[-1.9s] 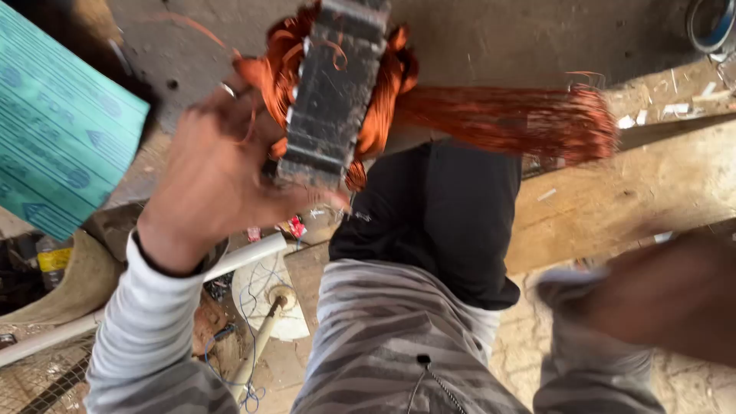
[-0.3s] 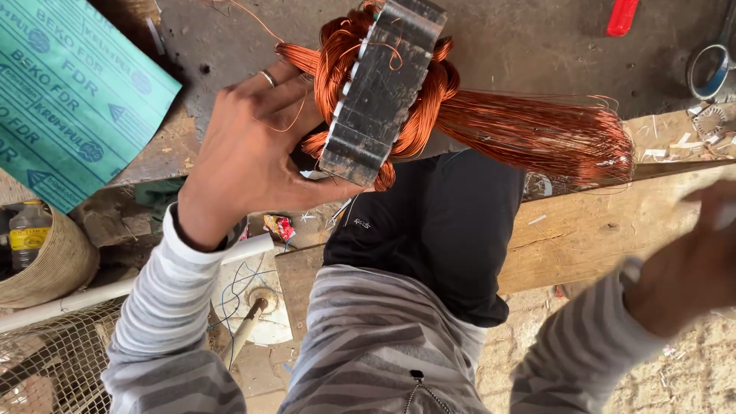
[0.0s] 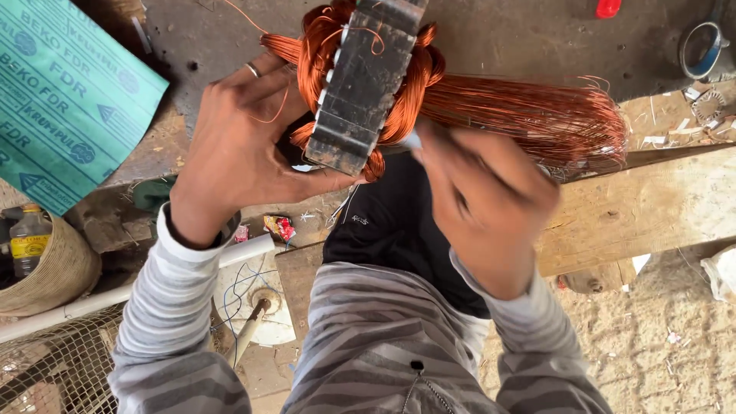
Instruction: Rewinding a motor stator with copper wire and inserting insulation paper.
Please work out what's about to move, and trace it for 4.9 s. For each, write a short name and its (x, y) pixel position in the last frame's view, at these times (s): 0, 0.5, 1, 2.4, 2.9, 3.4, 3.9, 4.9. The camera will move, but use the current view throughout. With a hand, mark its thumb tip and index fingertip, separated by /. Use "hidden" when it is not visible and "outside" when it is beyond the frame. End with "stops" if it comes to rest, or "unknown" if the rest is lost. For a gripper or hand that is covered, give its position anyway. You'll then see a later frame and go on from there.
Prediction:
motor stator with copper windings: (366, 83) (374, 84) (367, 84) (326, 80) (324, 63) (315, 71) (316, 75) (321, 74)
loop of copper wire: (535, 121) (537, 106) (535, 92) (451, 74) (415, 190) (392, 157) (384, 155) (458, 179)
left hand: (353, 175)/(326, 94) (351, 179)/(323, 97) (348, 177)/(322, 88) (320, 121)/(211, 3) (218, 21)/outside (247, 104)/(249, 91) (253, 123)/(265, 109) (254, 126)/(242, 126)
right hand: (429, 154)/(429, 139) (410, 117)/(417, 119) (411, 109)/(408, 102) (446, 86)/(462, 25) (412, 106)/(413, 98) (395, 114)/(386, 116) (397, 109)/(396, 117) (386, 99)/(373, 94)

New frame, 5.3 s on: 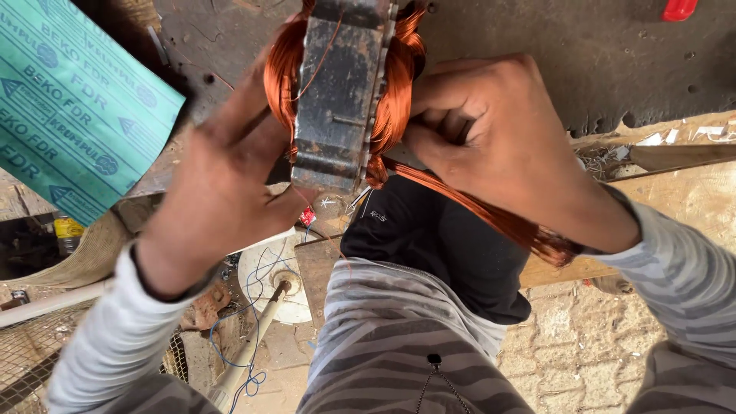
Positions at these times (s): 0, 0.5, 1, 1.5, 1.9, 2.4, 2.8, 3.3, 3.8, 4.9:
motor stator with copper windings: (342, 90) (330, 98) (338, 94) (345, 76) (350, 80) (322, 111) (314, 130) (322, 127) (327, 132) (313, 139)
loop of copper wire: (483, 209) (457, 242) (461, 240) (461, 240) (461, 240) (463, 239) (464, 240) (428, 254) stops
white insulation paper strip: hidden hidden hidden (551, 85) (548, 122) (550, 150) (550, 148) (400, 189) hidden hidden
white insulation paper strip: hidden hidden hidden (532, 70) (549, 41) stops
white insulation paper strip: hidden hidden hidden (582, 55) (602, 19) stops
left hand: (302, 176)/(298, 112) (282, 176)/(309, 98) (298, 161)/(336, 103) (322, 161)/(282, 96) (367, 122)/(338, 53) (348, 189)/(319, 119) (331, 225)/(313, 124) (322, 231)/(286, 109) (336, 227)/(304, 111) (312, 250)/(295, 116)
right hand: (413, 130)/(396, 131) (400, 139)/(397, 137) (551, 76)/(560, 33) (541, 157)/(561, 94) (503, 163)/(523, 107) (560, 143)/(555, 132) (564, 143)/(558, 127) (431, 190)/(417, 179) (378, 171)/(375, 152) (374, 164)/(380, 154)

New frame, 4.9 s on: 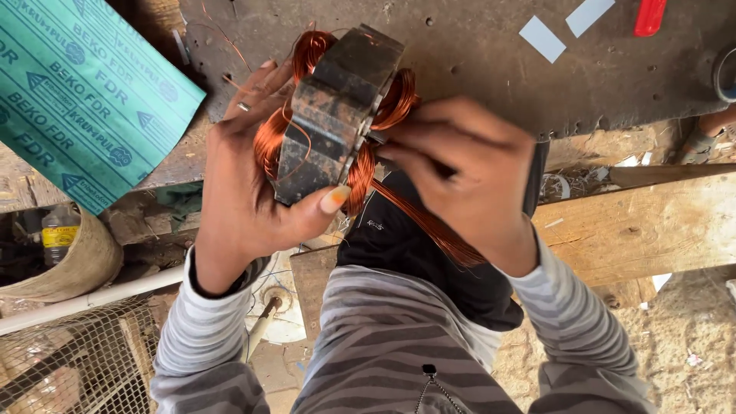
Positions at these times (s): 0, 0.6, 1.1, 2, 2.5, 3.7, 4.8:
motor stator with copper windings: (333, 115) (318, 121) (341, 88) (377, 82) (390, 81) (402, 115) (402, 115)
loop of copper wire: (437, 232) (430, 227) (448, 209) (515, 176) (507, 177) (504, 228) (531, 150)
left hand: (345, 195)/(322, 88) (328, 202)/(252, 64) (375, 105)/outside (285, 25)/outside (400, 119)/(466, 28) (353, 294)/(386, 296) (432, 187)/(451, 142)
right hand: (389, 141)/(396, 129) (383, 130)/(425, 80) (449, 203)/(429, 151) (614, 206)/(599, 219) (607, 209)/(601, 238) (565, 336)/(560, 318) (447, 204)/(457, 116)

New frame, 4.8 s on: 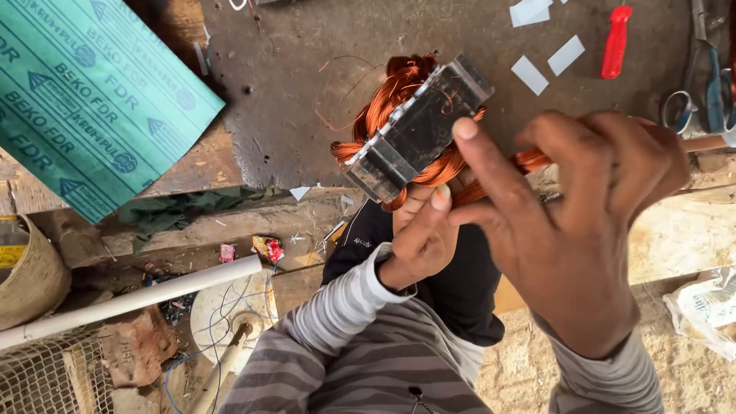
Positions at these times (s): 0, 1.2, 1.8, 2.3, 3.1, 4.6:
motor stator with copper windings: (416, 129) (416, 129) (416, 126) (427, 115) (448, 110) (444, 112)
loop of copper wire: (523, 163) (501, 132) (499, 119) (498, 113) (517, 142) (515, 134)
left hand: (428, 199)/(445, 159) (189, 261)/(143, 183) (365, 177)/(380, 177) (354, 160)/(370, 156) (374, 141)/(376, 124) (360, 137)/(374, 105)
right hand: (449, 210)/(463, 131) (490, 151)/(516, 90) (496, 127)/(509, 89) (473, 148)/(467, 153) (491, 149)/(484, 156) (459, 146)/(460, 146)

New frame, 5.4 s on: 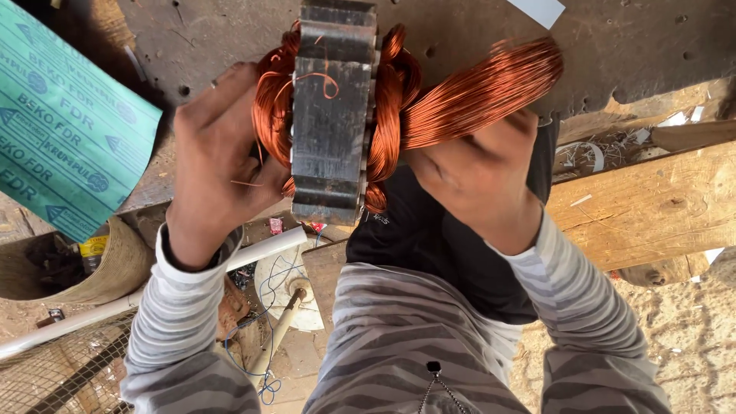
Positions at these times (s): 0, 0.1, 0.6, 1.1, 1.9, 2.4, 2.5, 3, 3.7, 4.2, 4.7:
motor stator with copper windings: (332, 113) (334, 109) (336, 113) (329, 120) (327, 115) (336, 111) (333, 113) (339, 117) (339, 122) stops
loop of copper wire: (489, 92) (490, 91) (487, 97) (484, 103) (476, 95) (483, 95) (483, 96) (484, 105) stops
white insulation paper strip: (537, 9) (537, 9) (537, 9) (537, 9) (537, 9) (537, 9) (537, 9) (487, 78) (428, 159) hidden hidden
left hand: (294, 139)/(299, 114) (291, 139)/(295, 109) (287, 145)/(290, 124) (297, 139)/(299, 107) (297, 160)/(297, 129) (294, 147)/(298, 124) (295, 151)/(305, 112) (293, 155)/(296, 119) (296, 160)/(296, 127) (290, 158)/(288, 133) (293, 155)/(293, 134)
right hand: (414, 128)/(413, 128) (415, 127)/(414, 127) (423, 126)/(422, 128) (423, 129)/(416, 135) (431, 127)/(429, 130) (428, 130)/(420, 105) (442, 140)/(436, 123) (508, 142)/(525, 125) (469, 159)/(456, 160) (423, 164)/(433, 176) (425, 146)/(429, 149)

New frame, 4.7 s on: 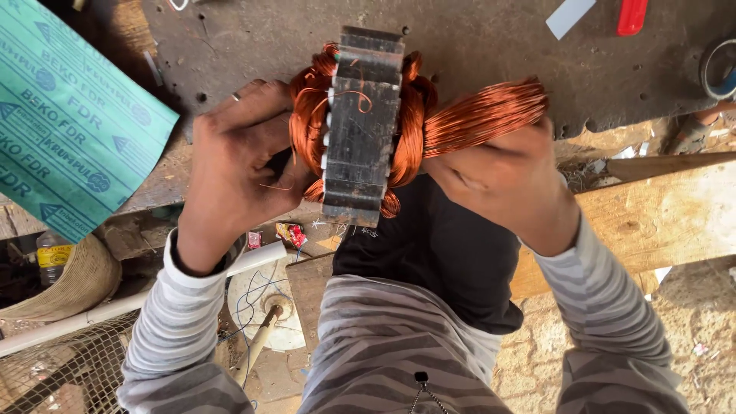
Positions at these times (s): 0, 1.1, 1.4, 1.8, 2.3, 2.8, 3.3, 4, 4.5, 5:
motor stator with copper windings: (361, 124) (357, 97) (349, 90) (337, 89) (342, 104) (350, 105) (356, 103) (351, 103) (336, 105) (343, 101)
loop of copper wire: (485, 115) (472, 95) (422, 175) (412, 216) (387, 256) (380, 256) (377, 258) (378, 261) (387, 262) (391, 250)
left hand: (309, 154)/(312, 134) (194, 86)/(207, 65) (294, 127)/(326, 122) (291, 124)/(316, 127) (276, 108)/(306, 60) (279, 76)/(338, 24) (291, 97)/(333, 31) (285, 114)/(321, 34) (277, 112)/(296, 41) (278, 114)/(289, 51)
right hand: (430, 150)/(435, 152) (454, 93)/(492, 20) (418, 101)/(433, 35) (403, 125)/(424, 130) (398, 154)/(422, 178) (394, 162)/(404, 149) (403, 157)/(408, 152) (395, 157)/(404, 164) (393, 147)/(394, 144) (395, 143)/(399, 129)

